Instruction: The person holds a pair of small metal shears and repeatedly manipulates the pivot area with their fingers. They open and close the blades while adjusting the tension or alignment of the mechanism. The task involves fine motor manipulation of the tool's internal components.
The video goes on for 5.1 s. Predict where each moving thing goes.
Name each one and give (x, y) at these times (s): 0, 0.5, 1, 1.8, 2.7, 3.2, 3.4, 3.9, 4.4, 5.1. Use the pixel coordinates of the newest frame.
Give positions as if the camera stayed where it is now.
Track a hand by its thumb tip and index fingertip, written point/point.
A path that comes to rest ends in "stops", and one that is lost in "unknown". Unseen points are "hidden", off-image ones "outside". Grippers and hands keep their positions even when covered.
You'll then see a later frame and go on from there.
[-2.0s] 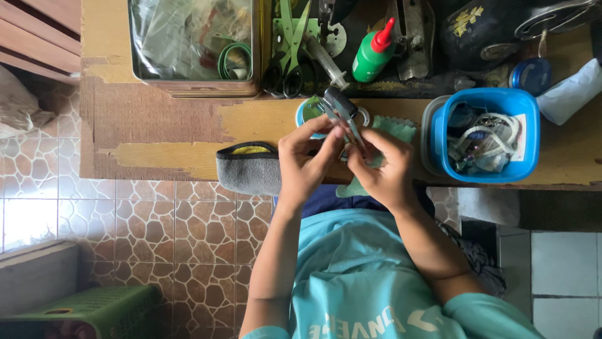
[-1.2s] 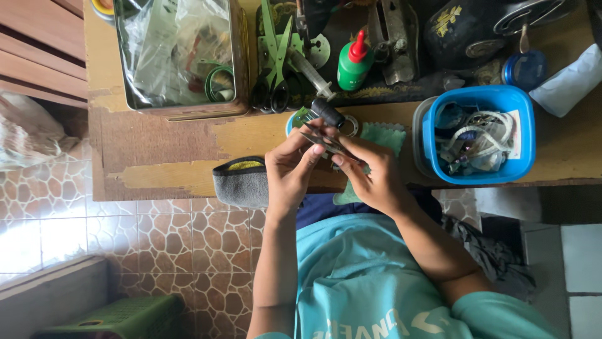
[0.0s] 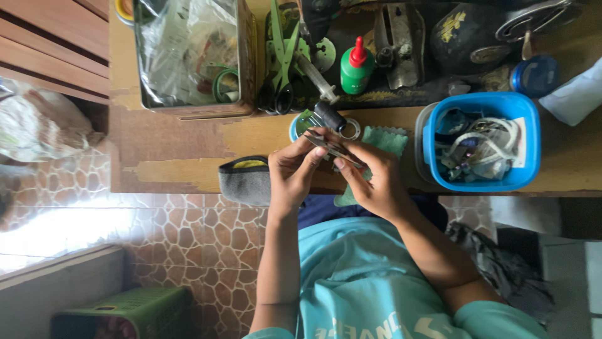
small metal thread shears: (334, 149) (330, 153) (334, 147) (325, 148) (327, 157) (320, 155) (309, 154) (317, 151) (315, 151) (319, 143)
left hand: (323, 149)/(326, 132) (321, 151)/(325, 140) (324, 149)/(323, 126) (311, 146)/(305, 129) (318, 154)/(316, 138) (303, 146)/(311, 140) (284, 140)/(298, 128) (305, 146)/(308, 127) (309, 146)/(308, 125) (309, 146)/(307, 139)
right hand: (338, 159)/(331, 135) (334, 162)/(329, 143) (335, 155)/(335, 143) (331, 159)/(333, 139) (330, 167)/(331, 148) (320, 171)/(326, 160) (314, 173)/(318, 157) (319, 168)/(321, 154) (317, 164)/(324, 160) (327, 161)/(320, 147)

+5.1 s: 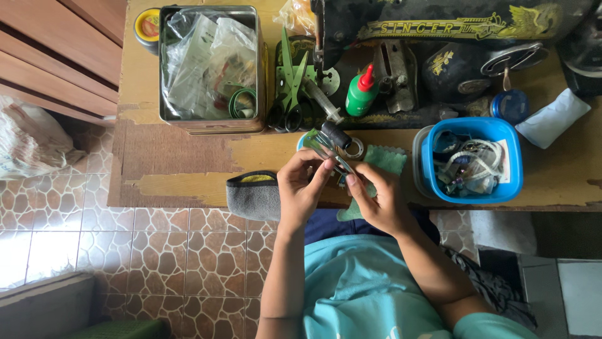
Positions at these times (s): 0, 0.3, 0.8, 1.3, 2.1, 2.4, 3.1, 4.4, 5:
small metal thread shears: (340, 161) (339, 168) (337, 170) (339, 168) (340, 168) (343, 161) (338, 161) (329, 161) (326, 157)
right hand: (348, 178)/(340, 165) (344, 181)/(345, 176) (341, 182)/(341, 169) (342, 182)/(347, 177) (348, 179)/(341, 172) (350, 173)/(340, 163) (347, 177)/(341, 155) (341, 177)/(344, 171) (342, 178)/(346, 167)

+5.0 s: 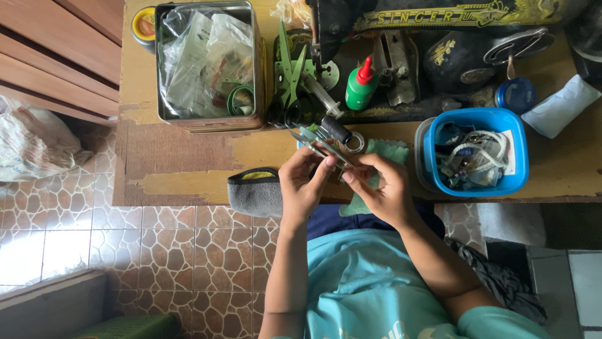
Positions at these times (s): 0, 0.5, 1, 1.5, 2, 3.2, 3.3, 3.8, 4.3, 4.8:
small metal thread shears: (325, 151) (322, 151) (329, 152) (341, 153) (343, 153) (341, 158) (340, 157) (344, 161) (347, 165) (348, 167)
left hand: (332, 159)/(330, 147) (332, 159)/(327, 144) (340, 167)/(334, 149) (347, 173)/(343, 156) (349, 177)/(337, 141) (346, 169)/(339, 150) (343, 168)/(335, 147) (347, 172)/(334, 142) (346, 177)/(333, 145) (347, 175)/(337, 146)
right hand: (342, 172)/(346, 161) (343, 176)/(349, 163) (339, 171)/(342, 158) (344, 167)/(342, 147) (351, 174)/(350, 159) (346, 174)/(345, 154) (345, 175)/(346, 152) (347, 177)/(349, 162) (353, 178)/(351, 153) (352, 178)/(353, 153)

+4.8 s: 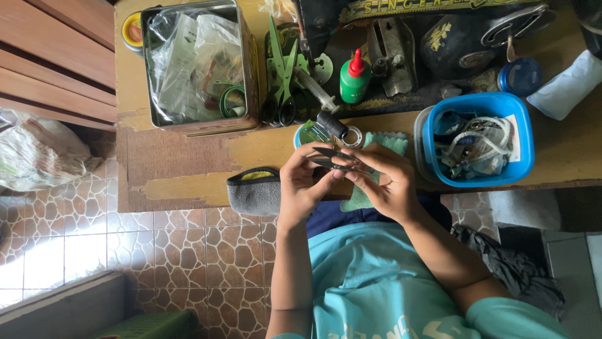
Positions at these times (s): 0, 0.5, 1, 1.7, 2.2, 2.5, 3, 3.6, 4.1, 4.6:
left hand: (342, 170)/(330, 141) (341, 177)/(329, 144) (340, 177)/(329, 144) (336, 173)/(329, 145) (332, 169)/(329, 145) (331, 169)/(329, 144) (333, 170)/(331, 146) (334, 176)/(332, 155) (334, 177)/(331, 155) (336, 178)/(333, 160)
right hand: (347, 173)/(346, 147) (352, 171)/(351, 149) (352, 172)/(351, 153) (354, 171)/(352, 153) (352, 170)/(349, 156) (352, 171)/(348, 158) (348, 176)/(345, 159) (346, 178)/(344, 159) (350, 178)/(349, 160) (347, 177)/(344, 163)

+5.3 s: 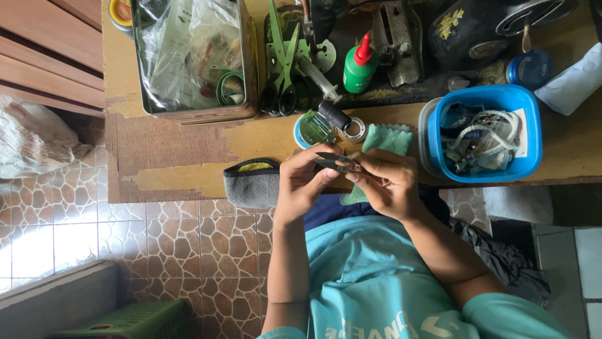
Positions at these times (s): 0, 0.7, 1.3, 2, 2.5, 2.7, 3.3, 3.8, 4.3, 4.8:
left hand: (337, 170)/(335, 155) (338, 171)/(338, 161) (339, 171)/(341, 164) (338, 170)/(340, 165) (339, 171)/(341, 166) (339, 171)/(341, 166) (339, 171)/(339, 164) (333, 167)/(332, 152) (334, 166)/(332, 149) (339, 167)/(338, 146)

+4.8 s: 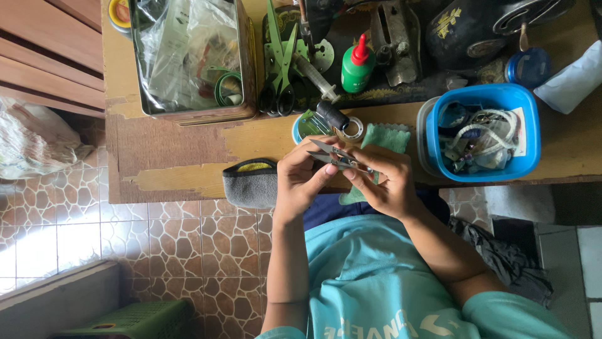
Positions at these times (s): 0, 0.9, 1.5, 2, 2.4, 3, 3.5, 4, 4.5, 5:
small metal thread shears: (340, 158) (335, 155) (331, 149) (334, 154) (332, 153) (335, 154) (337, 155) (342, 153) stops
left hand: (336, 166)/(335, 145) (326, 158)/(329, 139) (328, 158)/(327, 154) (325, 154)/(324, 152) (329, 158)/(312, 133) (332, 161)/(321, 144) (335, 160)/(319, 137) (340, 163)/(327, 142) (342, 166)/(328, 140) (346, 168)/(331, 142)
right hand: (346, 172)/(346, 147) (342, 171)/(339, 142) (348, 164)/(347, 162) (337, 173)/(343, 156) (338, 170)/(339, 154) (334, 176)/(337, 159) (336, 171)/(342, 159) (338, 168)/(341, 150) (341, 170)/(346, 150) (347, 167)/(351, 150)

